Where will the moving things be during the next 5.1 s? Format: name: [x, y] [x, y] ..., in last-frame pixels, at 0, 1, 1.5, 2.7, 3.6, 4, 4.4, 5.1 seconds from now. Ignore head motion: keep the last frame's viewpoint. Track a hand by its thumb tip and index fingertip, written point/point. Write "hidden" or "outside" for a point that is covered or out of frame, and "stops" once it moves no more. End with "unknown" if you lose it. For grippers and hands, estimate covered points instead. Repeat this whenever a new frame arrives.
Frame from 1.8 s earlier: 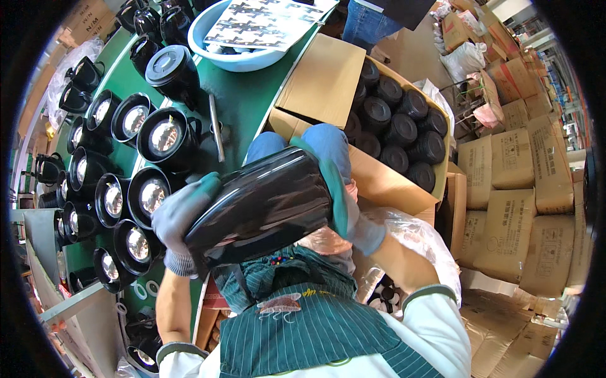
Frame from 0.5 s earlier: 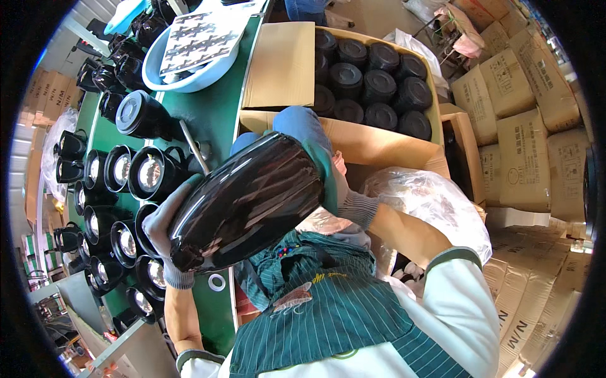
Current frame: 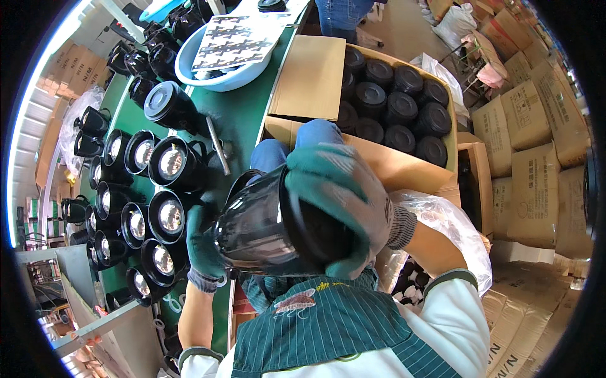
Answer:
glossy black thermos jug: [265, 225] [249, 243] [253, 237] [131, 102] stops
glossy black thermos jug: [117, 150] [117, 150] [117, 150] [111, 142] [220, 246] [273, 201] [270, 203] [255, 198]
round black base cap: [317, 219] [238, 241] [229, 233] hidden hidden hidden hidden hidden
left hand: [199, 215]/[223, 202] [212, 227]/[233, 210] [200, 239]/[204, 210] [128, 154]/[123, 139] [227, 255]/[222, 219] [255, 242]/[235, 207] [253, 209]/[249, 190] [258, 202]/[265, 191]
right hand: [324, 278]/[297, 182] [282, 273]/[269, 194] [255, 257]/[241, 188] [292, 158]/[299, 128] [283, 238]/[270, 212] [320, 243]/[331, 192] [317, 250]/[308, 227] [366, 100]/[384, 75]

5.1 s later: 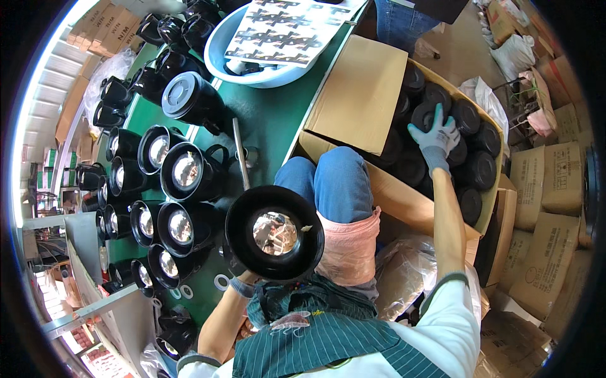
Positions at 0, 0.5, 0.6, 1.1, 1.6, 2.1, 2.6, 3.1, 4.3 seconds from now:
glossy black thermos jug: [270, 234] [266, 273] [268, 274] [254, 281] [254, 289] [261, 259] [249, 265] [115, 209] [232, 265]
round black base cap: [429, 118] [309, 275] [308, 279] [311, 256] [324, 260] [213, 224] [133, 187] [92, 163] [275, 292]
left hand: [273, 234]/[283, 219] [262, 244]/[278, 236] [259, 247]/[276, 241] [233, 260]/[227, 244] [227, 265]/[229, 256] [233, 251]/[224, 231] [231, 255]/[215, 228] [158, 210]/[159, 189] [218, 228]/[230, 209]
right hand: [412, 131]/[438, 106] [317, 321]/[298, 245] [318, 324]/[296, 255] [306, 297]/[309, 217] [303, 276]/[303, 208] [303, 228]/[319, 178] [287, 240]/[311, 198] [347, 215]/[326, 172] [297, 330]/[273, 258]

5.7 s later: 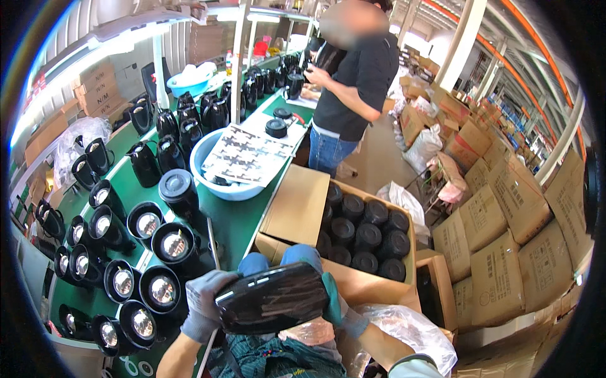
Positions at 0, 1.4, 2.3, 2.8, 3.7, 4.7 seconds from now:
glossy black thermos jug: [272, 299] [295, 250] [263, 271] [271, 278] [125, 169] [153, 173]
left hand: [240, 295]/[237, 276] [239, 262]/[239, 233] [225, 267]/[204, 237] [240, 281]/[207, 243] [129, 200]/[102, 166] [109, 196]/[108, 187]
right hand: [316, 280]/[308, 267] [342, 237]/[322, 227] [313, 275]/[295, 248] [328, 266]/[301, 249] [307, 241]/[293, 237] [319, 244]/[304, 246]

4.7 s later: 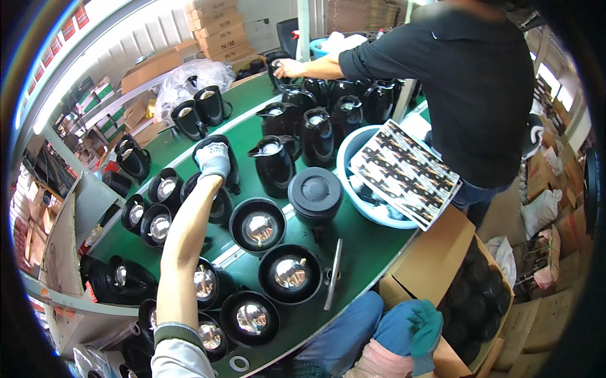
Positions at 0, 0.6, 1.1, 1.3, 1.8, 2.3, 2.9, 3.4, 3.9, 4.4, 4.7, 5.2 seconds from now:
glossy black thermos jug: [218, 161] [267, 279] outside [407, 365] [350, 359] [389, 327] [385, 370] [376, 370] [368, 372] outside [360, 376] [363, 374]
round black base cap: hidden hidden hidden hidden hidden [461, 331] outside outside outside outside outside [414, 372]
left hand: [218, 159]/[220, 147] [201, 287]/[216, 255] [341, 365]/[361, 335] [358, 355]/[367, 323] [371, 338]/[376, 312] [402, 322]/[404, 302] [387, 332]/[391, 313] [353, 343]/[358, 325] [335, 341]/[341, 327] [333, 364]/[337, 349] [327, 351]/[330, 340] [321, 351]/[327, 334]
right hand: [440, 312]/[424, 303] [345, 362]/[374, 317] outside/[466, 366] outside/[442, 374] [443, 353]/[450, 340] [445, 331]/[472, 323] outside/[435, 345] outside/[431, 361] outside/[442, 361] outside/[425, 356] outside/[419, 352] outside/[425, 338]

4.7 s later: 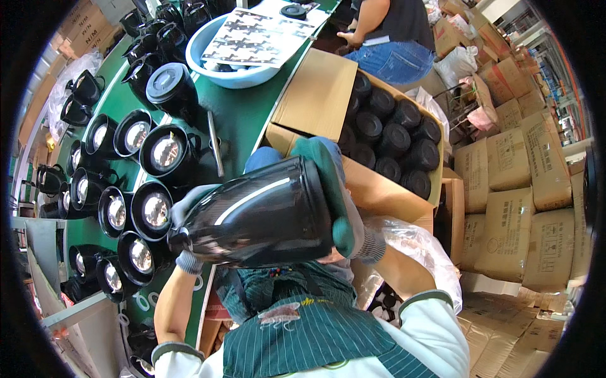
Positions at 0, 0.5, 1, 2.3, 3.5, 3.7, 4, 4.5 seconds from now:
glossy black thermos jug: [254, 214] [250, 203] [255, 198] [260, 222] [78, 72] [108, 83] [131, 82] [130, 82]
glossy black thermos jug: [101, 136] [101, 136] [101, 136] [101, 136] [101, 136] [101, 136] [101, 136] [90, 105]
round black base cap: [319, 203] [312, 186] [325, 173] [322, 238] hidden hidden hidden hidden
left hand: [216, 205]/[216, 193] [206, 203]/[203, 184] [211, 204]/[205, 170] [192, 203]/[222, 196] [79, 79]/[51, 78] [110, 72]/[93, 67] [116, 83]/[107, 75] [92, 134]/[88, 120]
right hand: [312, 232]/[305, 162] [309, 199]/[304, 145] [322, 194]/[319, 140] [323, 293]/[309, 210] [299, 134]/[294, 126] [317, 146]/[314, 140] [312, 151]/[309, 146] [263, 161]/[259, 142]

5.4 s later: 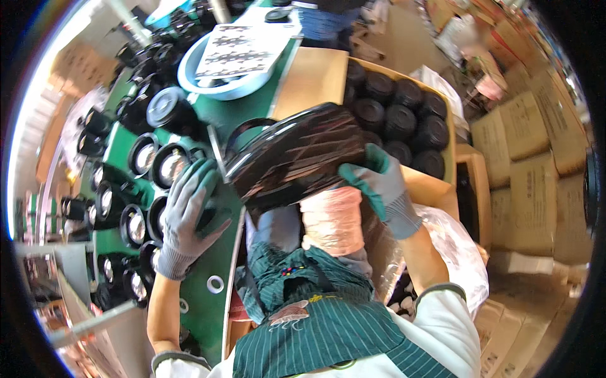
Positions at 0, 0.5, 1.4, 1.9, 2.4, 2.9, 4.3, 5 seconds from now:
glossy black thermos jug: [295, 157] [268, 210] [255, 215] [255, 231] [250, 202] [259, 202] [231, 196] [260, 208]
round black base cap: hidden hidden [292, 171] [288, 220] [308, 168] [318, 175] [281, 166] [326, 181]
left hand: [221, 212]/[207, 172] [237, 197]/[238, 189] [256, 219]/[263, 204] [250, 232]/[264, 216] [214, 206]/[204, 194] [208, 203]/[206, 184] [205, 197]/[199, 178] [215, 202]/[209, 184]
right hand: [339, 174]/[340, 154] [338, 193]/[332, 189] [317, 237]/[296, 148] [296, 256]/[274, 200] [305, 187]/[303, 157] [303, 176]/[303, 149] [275, 202]/[272, 137] [330, 172]/[301, 152]

